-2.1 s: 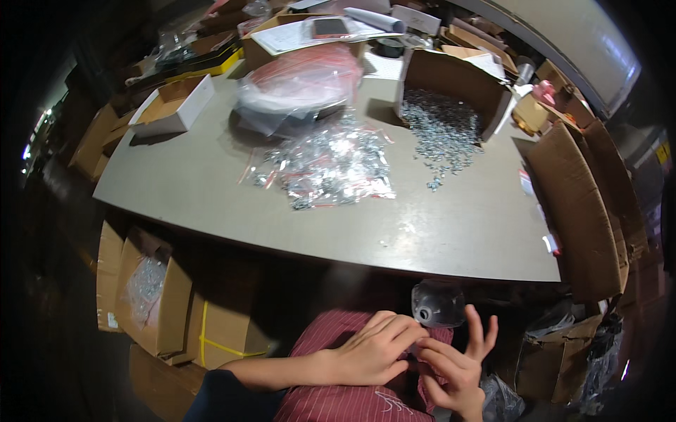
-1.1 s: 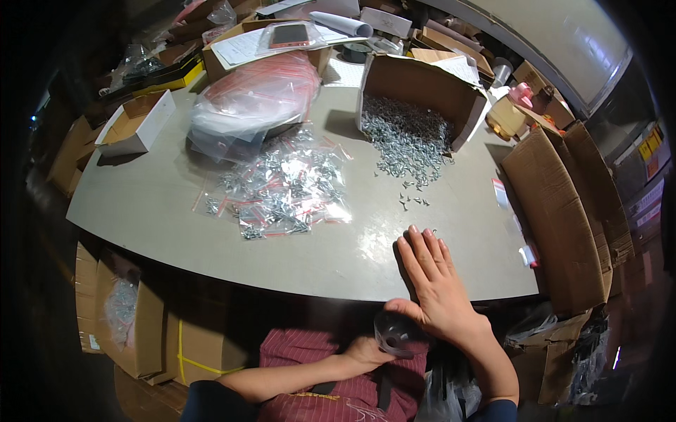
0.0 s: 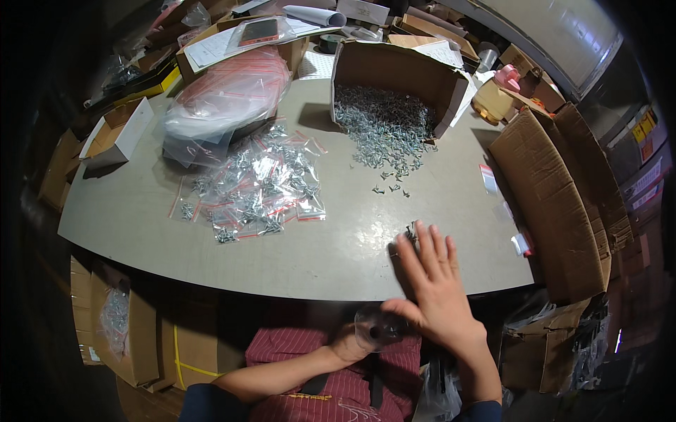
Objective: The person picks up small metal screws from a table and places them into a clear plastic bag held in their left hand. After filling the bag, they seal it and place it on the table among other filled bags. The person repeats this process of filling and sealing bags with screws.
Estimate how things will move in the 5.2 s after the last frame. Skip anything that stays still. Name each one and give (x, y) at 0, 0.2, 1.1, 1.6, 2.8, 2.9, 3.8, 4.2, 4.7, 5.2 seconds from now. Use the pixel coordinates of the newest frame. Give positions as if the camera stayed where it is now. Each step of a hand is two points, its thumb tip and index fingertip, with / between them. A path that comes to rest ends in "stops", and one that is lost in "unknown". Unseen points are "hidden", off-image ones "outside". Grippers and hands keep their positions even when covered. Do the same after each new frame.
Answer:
small bunch of metal screws: (409, 238) (408, 244) (403, 251) (400, 250) (392, 248) (390, 292) hidden hidden hidden hidden
left hand: (393, 335)/(394, 324) (396, 337)/(395, 322) (388, 338)/(388, 325) (391, 339)/(390, 321) (392, 337)/(389, 324) (398, 338)/(398, 321) (400, 336)/(382, 340) (399, 335)/(384, 337) stops
right hand: (380, 306)/(406, 239) (383, 302)/(414, 237) (428, 268)/(418, 256) (424, 264)/(406, 250) (418, 260)/(398, 248) (420, 297)/(399, 292) (425, 219)/(405, 191) (430, 220)/(410, 199) (434, 335)/(411, 325) (420, 357)/(402, 348)

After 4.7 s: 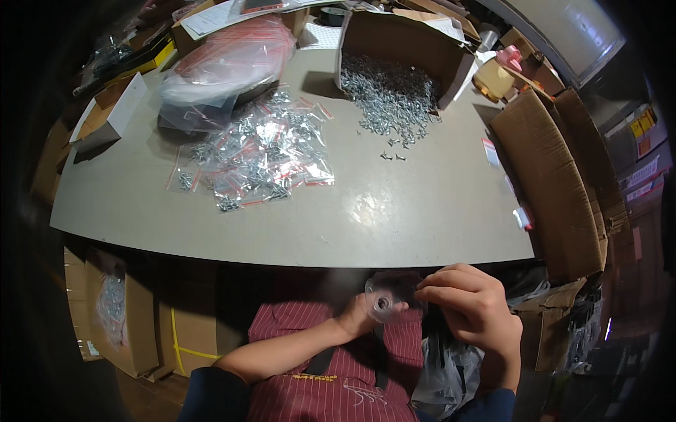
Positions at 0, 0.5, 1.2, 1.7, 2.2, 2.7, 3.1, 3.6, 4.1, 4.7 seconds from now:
small clear zip bag: (381, 309) (380, 308) (366, 342) (381, 335) (384, 309) hidden hidden hidden hidden hidden
small clear zip bag: (509, 185) (509, 185) (509, 185) (509, 185) (509, 185) (469, 201) (419, 300) (400, 321) (403, 335) (398, 331)
small bunch of metal screws: hidden hidden (365, 342) (372, 329) (382, 312) hidden hidden hidden hidden hidden
left hand: (400, 308)/(392, 303) (399, 309)/(391, 307) (386, 376)/(387, 327) (369, 330)/(376, 329) (346, 289)/(349, 289) (372, 259)/(379, 223) (402, 290)/(403, 278) (389, 308)/(394, 290) (394, 325)/(389, 314) (382, 328)/(376, 328)
right hand: (444, 304)/(423, 293) (429, 328)/(413, 317) (381, 357)/(383, 342) (385, 340)/(390, 322) (409, 305)/(414, 298) (480, 197)/(479, 198) (429, 308)/(428, 296) (401, 318)/(401, 303) (390, 335)/(404, 335) (398, 326)/(407, 327)

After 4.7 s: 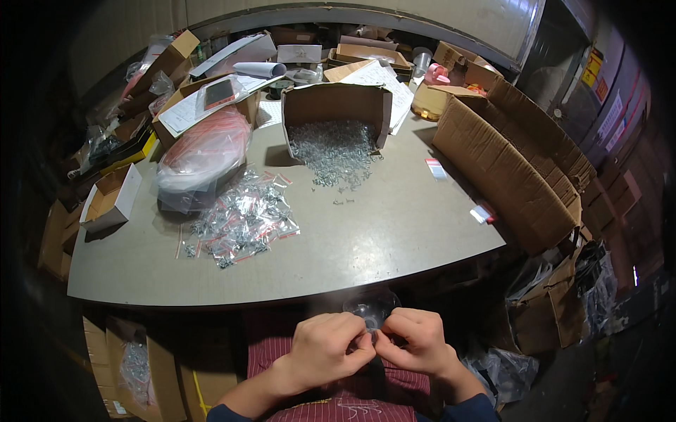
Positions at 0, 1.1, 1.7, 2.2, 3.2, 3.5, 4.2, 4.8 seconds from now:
small clear zip bag: (373, 334) (373, 308) (374, 327) (375, 336) (371, 329) stops
small bunch of metal screws: hidden hidden (363, 177) (353, 223) (364, 242) (365, 241) (363, 246) (364, 255)
left hand: (365, 338)/(358, 338) (357, 309)/(358, 287) (363, 360)/(324, 351) (396, 348)/(382, 332) (397, 326)/(394, 309) (400, 325)/(395, 307) (401, 325)/(395, 308) (395, 326)/(392, 314)
right hand: (378, 334)/(386, 333) (395, 317)/(395, 315) (362, 182)/(368, 170) (352, 286)/(355, 233) (397, 259)/(386, 245) (398, 260)/(383, 246) (392, 259)/(367, 243) (392, 268)/(370, 253)

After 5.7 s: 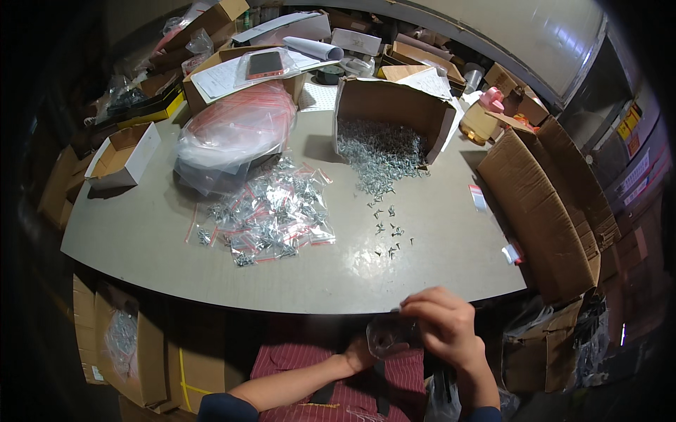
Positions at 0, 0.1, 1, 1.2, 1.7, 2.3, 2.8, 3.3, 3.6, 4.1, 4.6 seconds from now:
small clear zip bag: (380, 347) (380, 348) (382, 346) (383, 347) (381, 347) (377, 349) (380, 346) (384, 370) (389, 389) (388, 394) (383, 398)
small bunch of metal screws: (397, 310) (395, 305) (377, 257) (391, 310) (397, 230) (396, 297) (390, 340) (384, 370) (389, 389) hidden hidden
left hand: (404, 348)/(402, 336) (406, 346)/(404, 332) (407, 348)/(408, 332) (406, 349)/(407, 331) (398, 349)/(397, 334) (403, 343)/(403, 327) (399, 348)/(398, 337) (402, 384)/(400, 375) (403, 411)/(392, 400) (402, 416)/(399, 403) (387, 361)/(414, 368)
right hand: (421, 321)/(407, 312) (428, 293)/(412, 284) (400, 269)/(381, 257) (417, 317)/(399, 313) (421, 253)/(403, 227) (422, 303)/(401, 295) (429, 359)/(414, 352) (440, 370)/(429, 360) (411, 400)/(400, 388) (409, 407)/(398, 392) (387, 400)/(391, 392)

